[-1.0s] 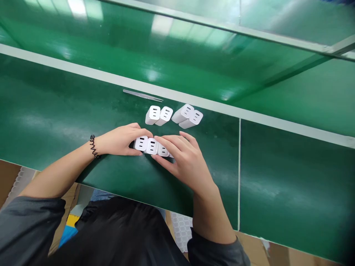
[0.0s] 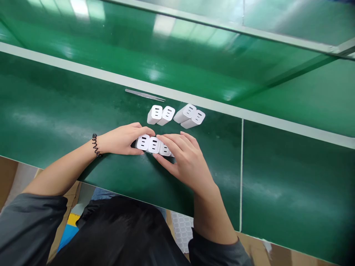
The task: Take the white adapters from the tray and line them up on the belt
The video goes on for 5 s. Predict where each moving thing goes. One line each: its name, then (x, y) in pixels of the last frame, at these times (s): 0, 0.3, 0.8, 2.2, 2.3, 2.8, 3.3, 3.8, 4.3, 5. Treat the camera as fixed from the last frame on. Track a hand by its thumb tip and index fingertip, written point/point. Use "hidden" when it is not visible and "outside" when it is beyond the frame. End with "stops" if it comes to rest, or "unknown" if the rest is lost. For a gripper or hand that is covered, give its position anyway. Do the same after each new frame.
left hand: (142, 152)/(152, 137) (143, 152)/(152, 137) (143, 152)/(153, 137) (148, 157)/(155, 136) (148, 157)/(155, 136) (148, 156)/(154, 137) (146, 155)/(153, 136) stops
right hand: (156, 151)/(157, 138) (156, 152)/(157, 137) (156, 154)/(156, 134) (161, 156)/(162, 138) (161, 156)/(163, 138) (162, 157)/(164, 138) (175, 161)/(173, 134) (175, 160)/(171, 139) (176, 158)/(171, 144) (177, 158)/(171, 144)

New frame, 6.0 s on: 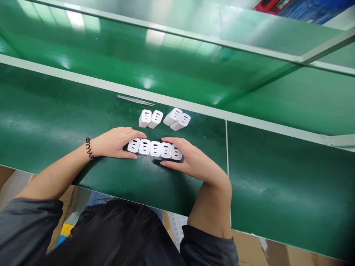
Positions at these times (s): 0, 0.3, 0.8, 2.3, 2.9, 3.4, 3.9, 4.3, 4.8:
row of four white adapters: (161, 149) (161, 150) (161, 149) (170, 151) (170, 150) (169, 149) (157, 148) (154, 149) (154, 149)
single white adapter: (134, 146) (134, 145) (135, 145) (141, 141) (131, 123) (135, 115) stops
left hand: (136, 156)/(144, 138) (134, 155)/(142, 138) (133, 153)/(141, 140) (139, 147)/(146, 138) (131, 130)/(135, 118) (144, 147)/(144, 123) (144, 154)/(150, 142) (147, 157)/(151, 141) (146, 157)/(151, 142)
right hand: (162, 161)/(162, 141) (161, 160)/(161, 142) (161, 159)/(161, 144) (166, 157)/(166, 145) (166, 157)/(166, 144) (166, 157)/(165, 144) (154, 155)/(156, 145) (150, 158)/(154, 142) (165, 159)/(163, 146)

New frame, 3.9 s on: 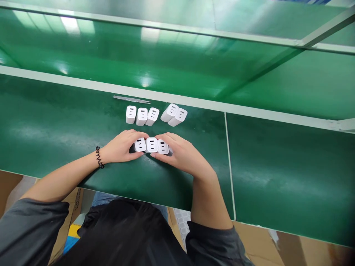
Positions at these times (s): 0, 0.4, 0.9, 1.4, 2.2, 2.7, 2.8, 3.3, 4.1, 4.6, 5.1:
left hand: (142, 152)/(148, 140) (146, 155)/(149, 139) (145, 155)/(148, 140) (144, 157)/(147, 141) (144, 152)/(148, 136) (143, 154)/(148, 137) (143, 154)/(148, 137) (144, 155)/(148, 138) (133, 157)/(145, 131) (133, 155)/(144, 135) (132, 156)/(145, 140)
right hand: (152, 153)/(154, 142) (149, 156)/(152, 140) (163, 156)/(161, 143) (158, 158)/(153, 144) (160, 152)/(154, 139) (160, 152)/(153, 141) (160, 153)/(153, 141) (159, 153)/(153, 141) (156, 159)/(154, 140) (161, 146)/(158, 139) (177, 136)/(164, 132)

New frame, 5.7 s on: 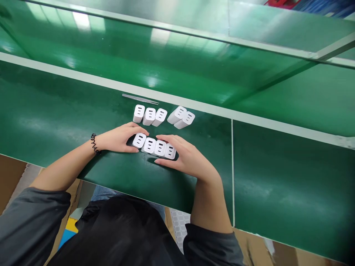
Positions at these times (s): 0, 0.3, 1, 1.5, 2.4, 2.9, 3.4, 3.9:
left hand: (137, 151)/(148, 135) (144, 156)/(151, 136) (142, 153)/(152, 133) (149, 149)/(153, 137) (149, 150)/(153, 136) (149, 154)/(150, 138) (148, 154)/(150, 139) (142, 155)/(151, 134)
right hand: (157, 159)/(157, 138) (154, 158)/(155, 142) (155, 157)/(156, 137) (156, 152)/(157, 136) (157, 150)/(157, 133) (156, 153)/(157, 135) (155, 154)/(157, 136) (160, 164)/(159, 131)

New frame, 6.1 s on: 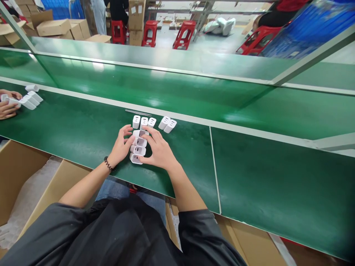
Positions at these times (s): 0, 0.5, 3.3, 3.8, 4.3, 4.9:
left hand: (138, 140)/(132, 128) (135, 154)/(142, 140) unknown

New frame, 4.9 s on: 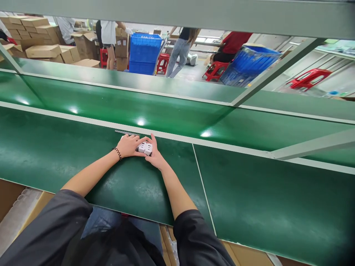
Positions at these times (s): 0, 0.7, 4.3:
cluster of four white adapters: (145, 149) (79, 141) hidden
left hand: (146, 155)/(146, 138) (78, 145)/(75, 136) unknown
right hand: (145, 157)/(150, 133) (77, 146)/(75, 130) unknown

